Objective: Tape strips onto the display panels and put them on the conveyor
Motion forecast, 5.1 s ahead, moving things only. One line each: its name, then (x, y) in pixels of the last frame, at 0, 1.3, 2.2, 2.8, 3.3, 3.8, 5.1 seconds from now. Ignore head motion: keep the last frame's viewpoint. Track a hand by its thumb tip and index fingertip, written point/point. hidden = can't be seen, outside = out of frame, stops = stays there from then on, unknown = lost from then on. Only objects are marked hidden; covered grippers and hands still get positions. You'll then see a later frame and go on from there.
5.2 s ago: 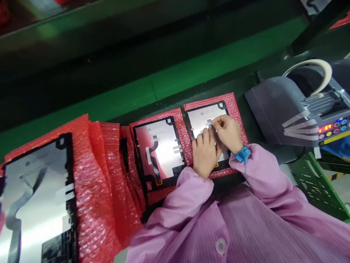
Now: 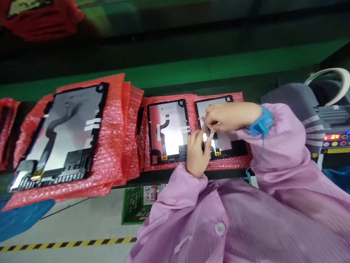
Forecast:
short white tape strip: hidden hidden hidden hidden outside hidden (218, 113)
left hand: (209, 138)/(209, 132) (210, 139)/(213, 135) (215, 142)/(215, 137) (220, 145)/(215, 137) (221, 136)/(220, 127) (221, 134)/(219, 123) (219, 133)/(220, 122)
right hand: (212, 128)/(213, 131) (208, 124)/(209, 126) (208, 122)/(209, 124) (207, 121)/(207, 117) (300, 157)/(289, 146) unknown

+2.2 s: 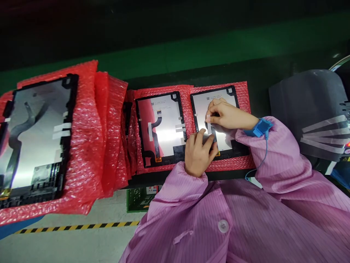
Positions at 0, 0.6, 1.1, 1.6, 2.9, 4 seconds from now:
display panel on red bubble wrap: (220, 124) (220, 124) (220, 124) (220, 124) (220, 124) (230, 128)
long white tape strip: (209, 128) (209, 127) hidden hidden hidden (150, 141)
short white tape strip: hidden hidden hidden hidden (218, 107) (160, 124)
left hand: (214, 142)/(214, 136) (219, 145)/(215, 136) (221, 136)/(220, 125) (221, 132)/(219, 120) (219, 131)/(220, 118) (200, 140)/(199, 128)
right hand: (206, 120)/(208, 122) (205, 118)/(206, 112) (319, 172)/(305, 156) unknown

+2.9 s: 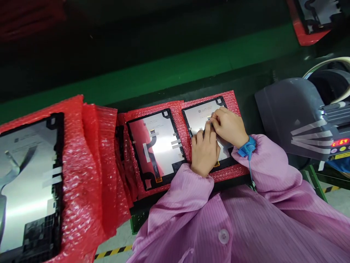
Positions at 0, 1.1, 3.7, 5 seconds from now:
display panel on red bubble wrap: (211, 133) (224, 141) (156, 150) (156, 150)
display panel on red bubble wrap: (320, 13) (320, 13) (214, 121) (216, 127)
short white tape strip: (210, 119) (151, 134) stops
long white tape strip: hidden (327, 165) (327, 165) (348, 246)
left hand: (214, 142)/(214, 129) (197, 159)/(194, 144) unknown
right hand: (213, 119)/(213, 122) (249, 118)/(261, 99) (245, 136)/(245, 128) outside/(334, 210)

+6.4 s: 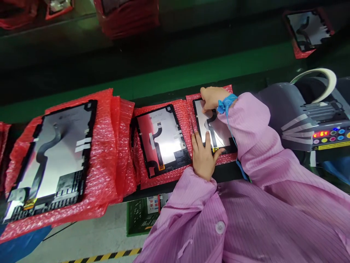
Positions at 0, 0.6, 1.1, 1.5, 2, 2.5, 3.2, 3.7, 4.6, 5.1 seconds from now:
display panel on red bubble wrap: (215, 126) (215, 126) (215, 126) (215, 126) (215, 126) (215, 126) (217, 125) (228, 121) (161, 135) (161, 135)
long white tape strip: (207, 126) hidden hidden hidden hidden hidden hidden (150, 138) stops
short white tape strip: hidden hidden hidden (222, 112) (215, 109) (214, 111) (159, 123) stops
left hand: (224, 148)/(207, 133) (225, 134)/(212, 121) (226, 133)/(213, 120) (226, 130)/(213, 117) (225, 130)/(213, 117) (225, 130)/(216, 116) (215, 138)/(210, 126) (217, 146)/(193, 125) (199, 91)/(201, 93) unknown

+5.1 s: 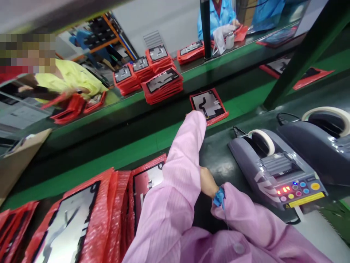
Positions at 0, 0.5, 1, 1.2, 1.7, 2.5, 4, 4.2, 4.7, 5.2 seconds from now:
display panel on red bubble wrap: (208, 105) (205, 139) (201, 177) (206, 183) (205, 179) stops
long white tape strip: (299, 213) (299, 213) (299, 213) (299, 213) outside (194, 189) hidden hidden hidden hidden
short white tape strip: hidden hidden hidden outside outside hidden outside (248, 217) (200, 168) (201, 167)

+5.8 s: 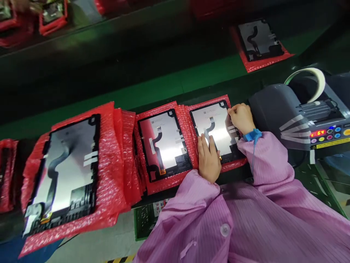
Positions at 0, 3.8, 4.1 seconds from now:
display panel on red bubble wrap: (217, 133) (165, 142) (165, 142)
long white tape strip: (312, 156) (211, 139) (209, 139)
left hand: (216, 150)/(211, 137) (210, 152)/(204, 140) (209, 151)/(207, 141)
right hand: (230, 110)/(231, 113) (200, 127)/(204, 128) (199, 130)/(201, 129)

